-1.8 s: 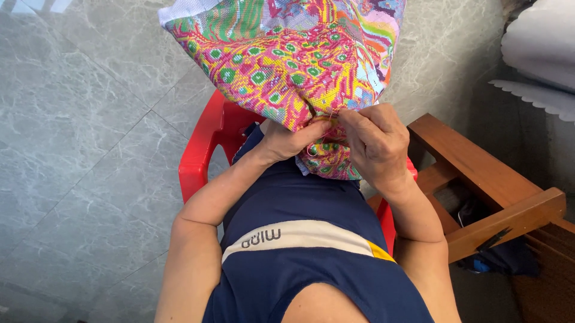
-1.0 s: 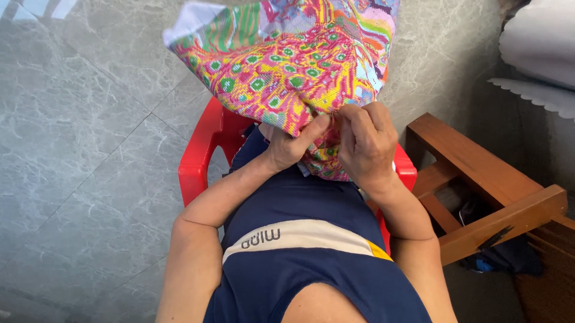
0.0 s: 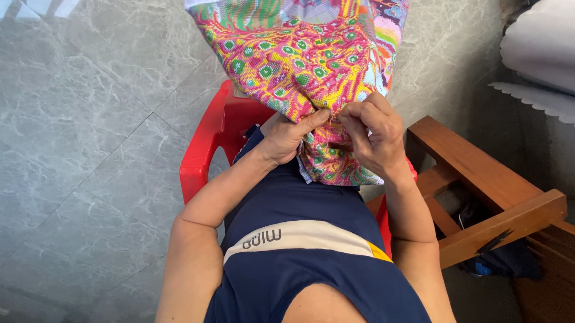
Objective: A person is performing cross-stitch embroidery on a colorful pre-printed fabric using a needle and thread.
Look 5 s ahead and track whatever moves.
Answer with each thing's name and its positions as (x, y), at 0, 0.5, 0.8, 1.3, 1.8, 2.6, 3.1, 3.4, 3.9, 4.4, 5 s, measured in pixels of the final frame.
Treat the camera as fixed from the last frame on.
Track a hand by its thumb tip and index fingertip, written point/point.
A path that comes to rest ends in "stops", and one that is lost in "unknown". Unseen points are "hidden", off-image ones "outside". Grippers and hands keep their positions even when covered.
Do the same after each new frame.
colorful cross-stitch fabric: (312, 70) (312, 75) (312, 74) (298, 73) (307, 71) (302, 73) (302, 77) (298, 71) (297, 62) stops
needle with pink thread: (335, 116) (335, 122) (336, 118) (334, 122) (339, 118) (331, 115) (469, 124) (407, 89) (317, 100) stops
left hand: (328, 116)/(324, 90) (328, 120)/(327, 98) (333, 119)/(329, 95) (327, 121)/(317, 96) (331, 119)/(324, 97) (326, 125)/(321, 103) (309, 107)/(309, 85) (308, 105)/(301, 78) (310, 106)/(304, 77) (309, 106)/(304, 78) (315, 111)/(304, 84)
right hand: (342, 113)/(342, 114) (342, 119)/(342, 121) (347, 116)/(343, 116) (347, 121)/(339, 119) (356, 117)/(342, 115) (336, 117)/(330, 116) (559, 185)/(536, 149) (441, 121)/(431, 112) (329, 100)/(320, 100) (334, 98)/(322, 100) (337, 99)/(325, 101)

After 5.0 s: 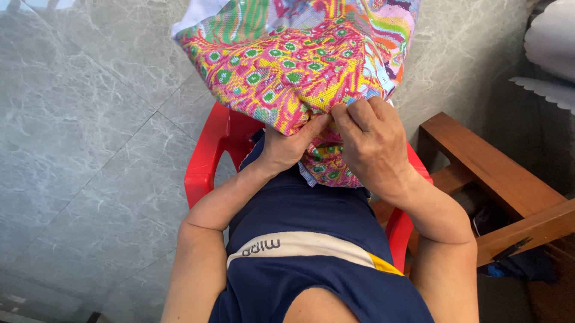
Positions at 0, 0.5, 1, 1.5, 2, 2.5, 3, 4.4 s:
colorful cross-stitch fabric: (307, 72) (307, 73) (309, 69) (309, 71) (303, 80) (308, 84) (304, 84) (304, 80)
needle with pink thread: (330, 111) (331, 113) (333, 113) (330, 115) (318, 130) (309, 253) (339, 125) (331, 125)
left hand: (324, 120)/(313, 91) (322, 118)/(309, 88) (324, 117)/(319, 87) (325, 121)/(324, 93) (333, 132)/(322, 105) (325, 128)/(316, 101) (320, 131)/(321, 106) (319, 128)/(317, 101)
right hand: (351, 113)/(337, 114) (345, 105)/(339, 108) (339, 110)/(334, 112) (341, 111)/(338, 108) (324, 135)/(319, 132) (324, 313)/(314, 312) (351, 126)/(342, 124) (336, 121)/(334, 122)

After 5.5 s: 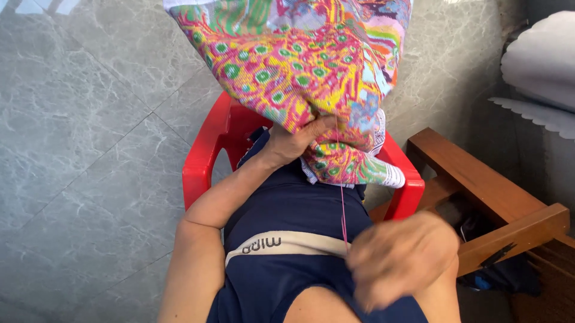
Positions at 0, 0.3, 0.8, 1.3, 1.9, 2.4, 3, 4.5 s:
needle with pink thread: (346, 238) (470, 63) (333, 114) (333, 116) (331, 118) (332, 114) (340, 237) (329, 123)
left hand: (331, 123)/(322, 98) (325, 123)/(317, 95) (318, 118)/(314, 90) (317, 121)/(316, 94) (318, 121)/(319, 99) (329, 133)/(328, 108) (328, 126)/(322, 100) (316, 133)/(315, 107)
right hand: (384, 296)/(378, 290) (540, 72)/(530, 66) (348, 115)/(335, 111) (349, 113)/(338, 115) (340, 112)/(336, 115) (339, 119)/(333, 115) (368, 311)/(355, 308) (346, 121)/(336, 121)

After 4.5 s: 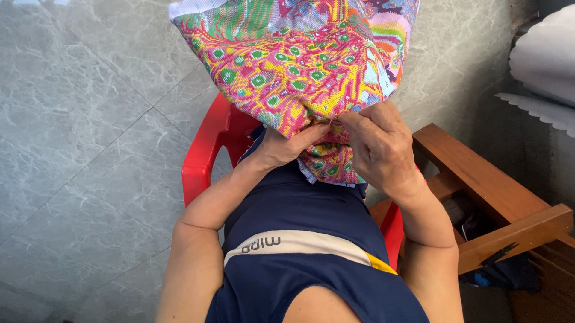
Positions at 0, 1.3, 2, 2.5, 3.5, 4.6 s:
colorful cross-stitch fabric: (309, 75) (325, 79) (327, 80) (322, 81) (320, 78) (318, 60)
needle with pink thread: (334, 120) (333, 112) (334, 121) (338, 124) (334, 117) outside
left hand: (321, 129)/(320, 103) (331, 111)/(312, 93) (332, 121)/(335, 109) (330, 120)/(322, 98) (328, 121)/(326, 98) (319, 99)/(316, 72)
right hand: (352, 119)/(342, 119) (347, 123)/(338, 114) (341, 124)/(341, 122) (344, 126)/(340, 126) (336, 118)/(346, 113) outside

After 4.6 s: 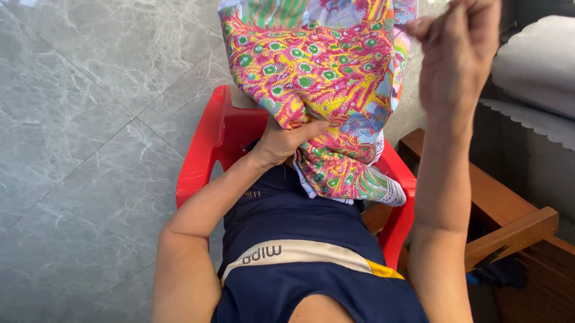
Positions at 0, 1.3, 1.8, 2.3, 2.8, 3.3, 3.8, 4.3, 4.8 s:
colorful cross-stitch fabric: (322, 84) (320, 89) (318, 89) (318, 90) (318, 91) (312, 96) (313, 96) (308, 98) (316, 101)
needle with pink thread: (397, 28) (330, 124) (331, 126) (330, 126) (329, 127) (329, 132) (328, 135) (317, 140) (313, 254)
left hand: (324, 123)/(320, 95) (319, 125)/(323, 99) (323, 128)/(325, 102) (322, 128)/(325, 103) (321, 128)/(324, 102) (322, 135)/(328, 111) (324, 133)/(333, 113) (322, 152)/(331, 125) (322, 135)/(323, 106)
right hand: (452, 8)/(451, 13) (345, 119)/(335, 123) (346, 122)/(337, 128) (345, 121)/(338, 129) (343, 119)/(334, 126) (334, 126)/(328, 130) (335, 133)/(335, 132) (323, 145)/(319, 140) (328, 303)/(316, 300)

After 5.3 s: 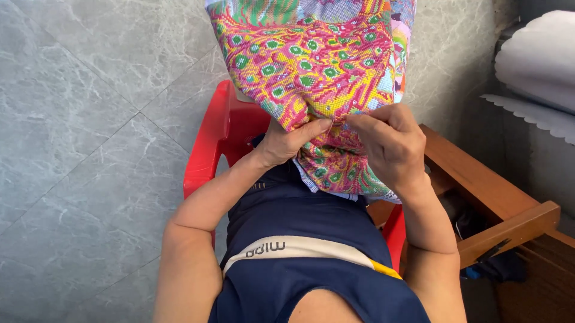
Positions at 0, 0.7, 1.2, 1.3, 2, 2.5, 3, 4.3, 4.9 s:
needle with pink thread: (344, 118) (339, 118) (334, 115) (334, 116) (322, 121) (310, 234) (406, 55) (336, 117) (335, 116)
right hand: (358, 123)/(347, 120) (357, 116)/(343, 118) (346, 108)/(341, 113) (346, 109)/(340, 114) (328, 131)/(323, 131) (329, 271)/(314, 271) (451, 56)/(442, 67) (359, 118)/(341, 116) (358, 116)/(342, 115)

